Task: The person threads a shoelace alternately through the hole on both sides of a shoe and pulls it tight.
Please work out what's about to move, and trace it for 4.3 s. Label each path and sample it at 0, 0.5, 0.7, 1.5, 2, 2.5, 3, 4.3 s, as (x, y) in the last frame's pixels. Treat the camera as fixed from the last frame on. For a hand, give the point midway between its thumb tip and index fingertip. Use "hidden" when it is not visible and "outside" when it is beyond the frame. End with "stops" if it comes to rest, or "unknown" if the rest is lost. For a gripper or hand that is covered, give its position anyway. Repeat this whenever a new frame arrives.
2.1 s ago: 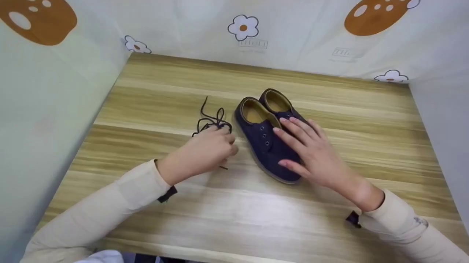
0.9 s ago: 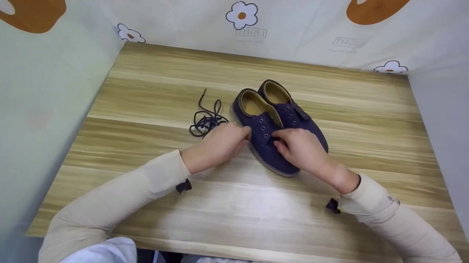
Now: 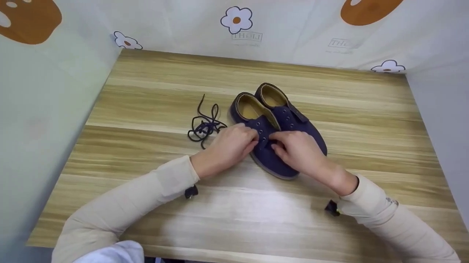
left hand: (254, 144) (261, 140) (262, 140) (269, 137) (276, 119) (266, 135) (268, 133) (282, 126)
right hand: (268, 143) (265, 140) (264, 142) (281, 130) (280, 129) (275, 133) (279, 131) (283, 124)

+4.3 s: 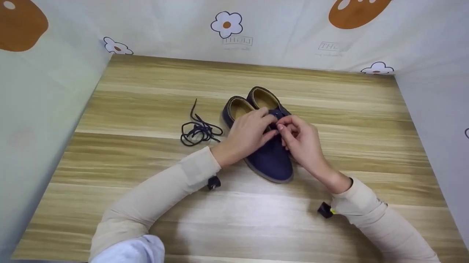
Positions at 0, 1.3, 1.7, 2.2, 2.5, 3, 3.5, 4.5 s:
dark shoelace: (204, 131) hidden (232, 152) (233, 156) (234, 157) (236, 158) (237, 160) (234, 152)
right hand: (274, 128) (271, 136) (271, 139) (259, 141) stops

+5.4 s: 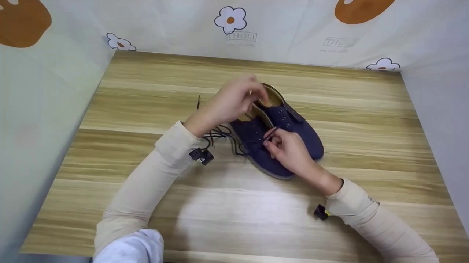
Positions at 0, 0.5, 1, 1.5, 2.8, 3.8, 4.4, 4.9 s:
dark shoelace: (232, 139) (235, 147) (233, 141) (232, 139) (240, 149) stops
left hand: (259, 104) (252, 126) (249, 117) (253, 107) (259, 132) (261, 128) (260, 138) (257, 140)

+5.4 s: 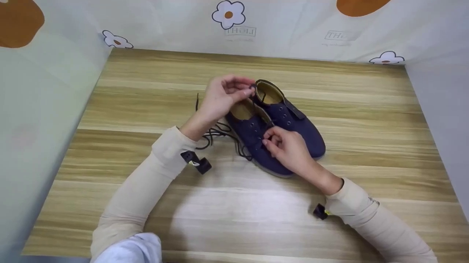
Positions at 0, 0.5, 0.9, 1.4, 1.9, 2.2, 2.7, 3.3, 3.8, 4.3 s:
dark shoelace: (234, 140) (234, 138) (235, 138) (235, 138) (235, 140) (237, 143) (259, 136) (254, 105) (231, 137) (235, 158)
left hand: (250, 89) (244, 82) (241, 91) (232, 83) (242, 106) (250, 115) (260, 142) (258, 112) (251, 111) (253, 128)

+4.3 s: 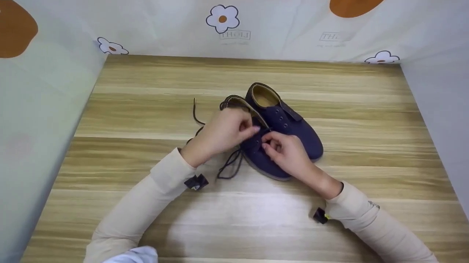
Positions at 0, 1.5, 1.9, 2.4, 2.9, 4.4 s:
dark shoelace: (232, 162) (237, 166) (232, 162) (232, 162) (231, 162) (245, 171)
left hand: (250, 132) (247, 131) (256, 126) (260, 127) (253, 129) (265, 130)
right hand: (260, 145) (260, 145) (265, 138) (267, 130) (266, 130) (265, 135)

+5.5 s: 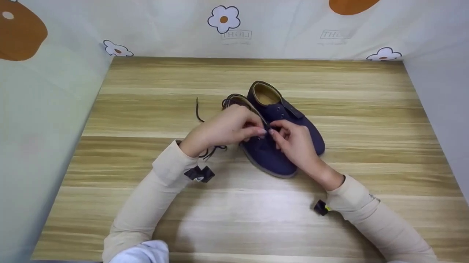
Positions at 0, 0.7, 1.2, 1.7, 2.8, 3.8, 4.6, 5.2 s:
dark shoelace: (218, 148) (249, 125) (249, 124) (249, 123) (258, 121) (254, 109) (254, 118) (257, 120)
left hand: (261, 136) (257, 113) (255, 110) (253, 104) (255, 119) (260, 96) (252, 118) (268, 116)

